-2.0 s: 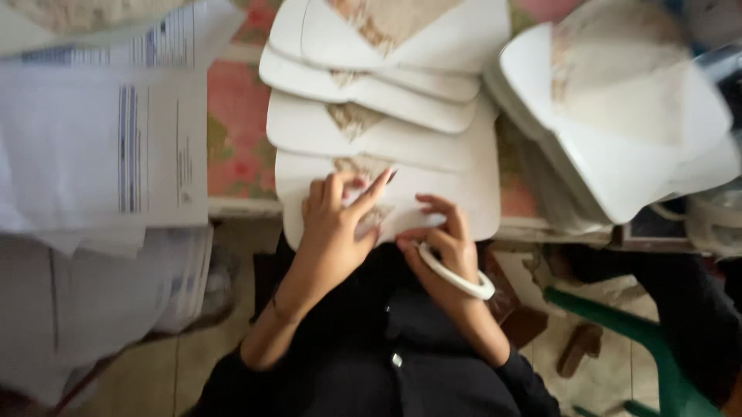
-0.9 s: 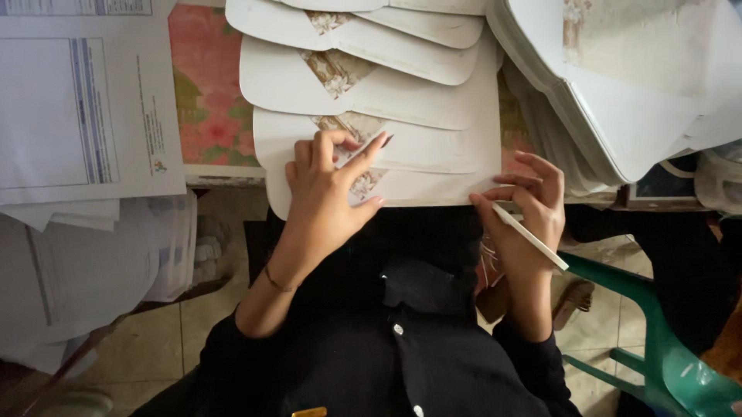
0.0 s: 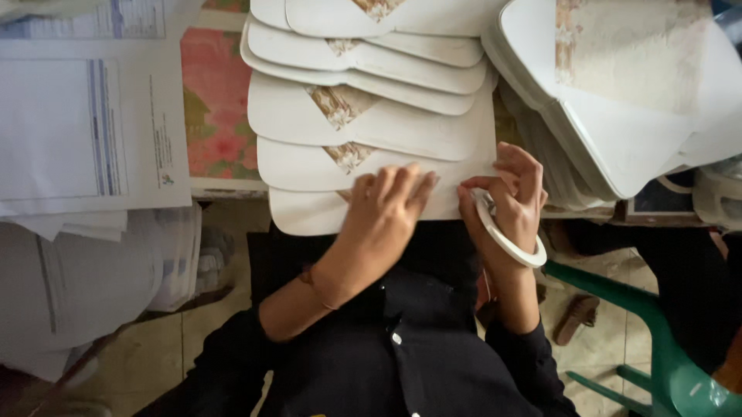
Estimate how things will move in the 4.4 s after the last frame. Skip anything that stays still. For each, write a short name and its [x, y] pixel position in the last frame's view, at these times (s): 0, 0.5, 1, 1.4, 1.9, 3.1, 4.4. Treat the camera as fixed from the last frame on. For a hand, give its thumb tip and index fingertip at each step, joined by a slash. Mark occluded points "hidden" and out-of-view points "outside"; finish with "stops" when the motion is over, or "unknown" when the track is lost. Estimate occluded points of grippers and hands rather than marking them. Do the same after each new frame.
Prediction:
white tape roll: [508, 229] [496, 260] [448, 259] [459, 261] [459, 265] [497, 237] [482, 216]
white floral envelope blank: [336, 212] [336, 212] [383, 201] [384, 204] [387, 204] [352, 166] [294, 174]
left hand: [411, 204]/[433, 182] [422, 202]/[441, 183] [375, 225]/[369, 146] [368, 218]/[370, 149] [376, 223]/[371, 144] [392, 169]/[416, 142] [416, 162]/[420, 91]
right hand: [460, 189]/[469, 184] [449, 213]/[458, 202] [391, 221]/[392, 218] [403, 222]/[402, 217] [404, 216]/[409, 197] [448, 191]/[455, 186] [428, 159]/[430, 155]

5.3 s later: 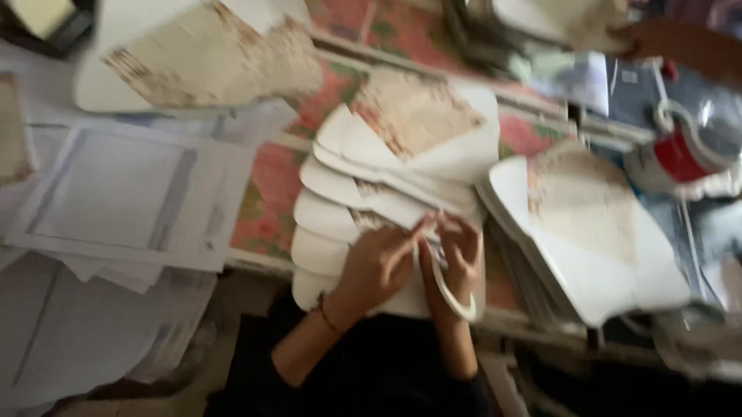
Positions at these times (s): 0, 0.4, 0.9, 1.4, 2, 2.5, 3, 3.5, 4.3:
white tape roll: [450, 281] [454, 288] [453, 289] [453, 285] [452, 288] [455, 293] [461, 293] [483, 318] [451, 350]
white floral envelope blank: [319, 292] [319, 292] [319, 292] [319, 292] [319, 292] [319, 292] [319, 292] [319, 292] [390, 292]
left hand: [417, 252]/[433, 232] [408, 242]/[426, 206] [411, 240]/[419, 203] [412, 237]/[422, 202] [411, 235]/[421, 199] [408, 235]/[416, 198] [401, 233]/[404, 197] [405, 239]/[408, 203] [379, 296]/[385, 239]
right hand: [423, 240]/[437, 222] [417, 241]/[421, 239] [419, 245]/[420, 242] [425, 243]/[429, 244] [423, 244]/[425, 245] [431, 253]/[430, 252] [436, 247]/[436, 245] [457, 265]/[457, 264] [401, 312]/[405, 312]

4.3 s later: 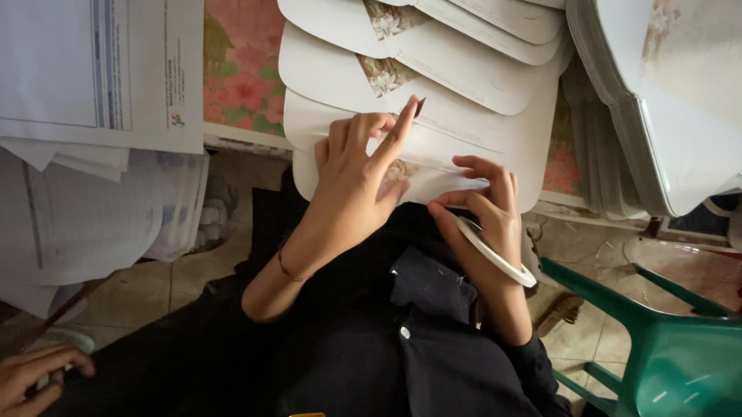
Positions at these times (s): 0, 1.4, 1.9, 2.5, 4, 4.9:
white tape roll: [495, 251] [608, 260] [551, 223] [503, 247] [554, 227] [479, 241]
white floral envelope blank: [420, 183] [473, 174] [421, 144] [431, 149] hidden hidden
white floral envelope blank: hidden hidden [366, 180] [422, 179] [413, 134] [425, 135]
white floral envelope blank: hidden hidden hidden hidden [353, 181] [413, 177]
left hand: [403, 181]/[414, 103] [419, 143]/[485, 111] [456, 181]/[492, 152] [406, 180]/[415, 110] [425, 155]/[472, 127] [395, 172]/[395, 98]
right hand: [432, 203]/[437, 203] [550, 190]/[576, 206] [511, 168]/[515, 169] [443, 203]/[445, 200] [507, 165]/[525, 142] [418, 200]/[421, 196]

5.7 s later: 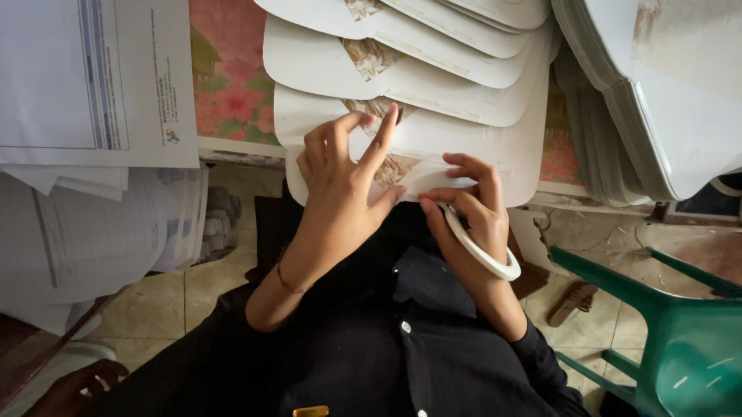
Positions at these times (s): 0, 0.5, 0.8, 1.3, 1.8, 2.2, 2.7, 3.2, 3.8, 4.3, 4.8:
white tape roll: [481, 242] [498, 252] [553, 256] [558, 252] [569, 247] [563, 248] [575, 247] [568, 242] [578, 253] [587, 255] [563, 215]
white floral envelope blank: [415, 177] [418, 176] [425, 180] [430, 184] [434, 181] [431, 182] [434, 182] [448, 180] [455, 193] [425, 136] [409, 120]
left hand: [402, 189]/[395, 111] [401, 199]/[393, 103] [407, 194]/[392, 110] [407, 193]/[392, 112] [409, 195]/[393, 111] [408, 193]/[393, 112] [410, 194]/[395, 111] [457, 190]/[489, 114] [460, 195]/[465, 151] [515, 227]/[533, 155] [454, 175]/[480, 145]
right hand: [426, 199]/[425, 194] [440, 198]/[445, 173] [491, 202]/[501, 198] [493, 204]/[499, 206] [506, 202]/[508, 202] [505, 204]/[507, 202] [511, 206]/[512, 199] [510, 199]/[512, 199] [516, 205]/[524, 207] [526, 197]/[541, 197] [514, 156]/[517, 154]

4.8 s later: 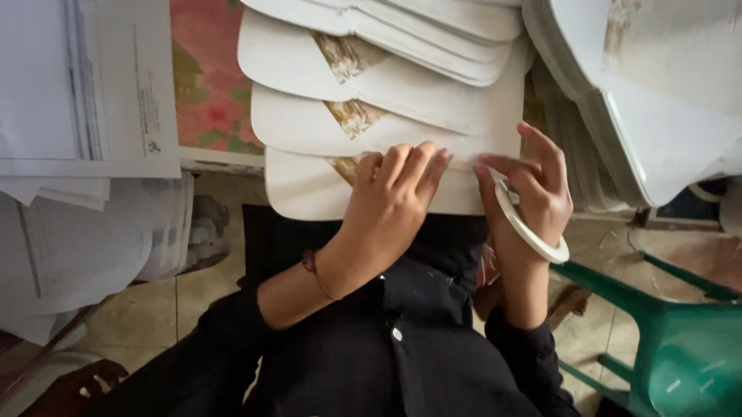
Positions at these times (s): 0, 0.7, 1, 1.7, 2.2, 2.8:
white tape roll: [530, 221] [508, 253] [452, 249] [539, 256] [546, 246] [506, 244]
white floral envelope blank: [383, 127] [404, 141] [404, 141] [404, 141] hidden hidden
white floral envelope blank: [330, 188] [330, 188] [381, 185] [412, 185] [411, 170] [389, 144]
left hand: [424, 182]/[448, 152] [370, 165]/[416, 136] [369, 191]/[375, 127] [394, 202]/[394, 126] [392, 116]/[453, 90] [449, 191]/[458, 178]
right hand: [482, 162]/[485, 161] [452, 206]/[454, 196] [392, 208]/[397, 205] [481, 204]/[498, 211] [491, 184]/[511, 186] [466, 186]/[473, 191]

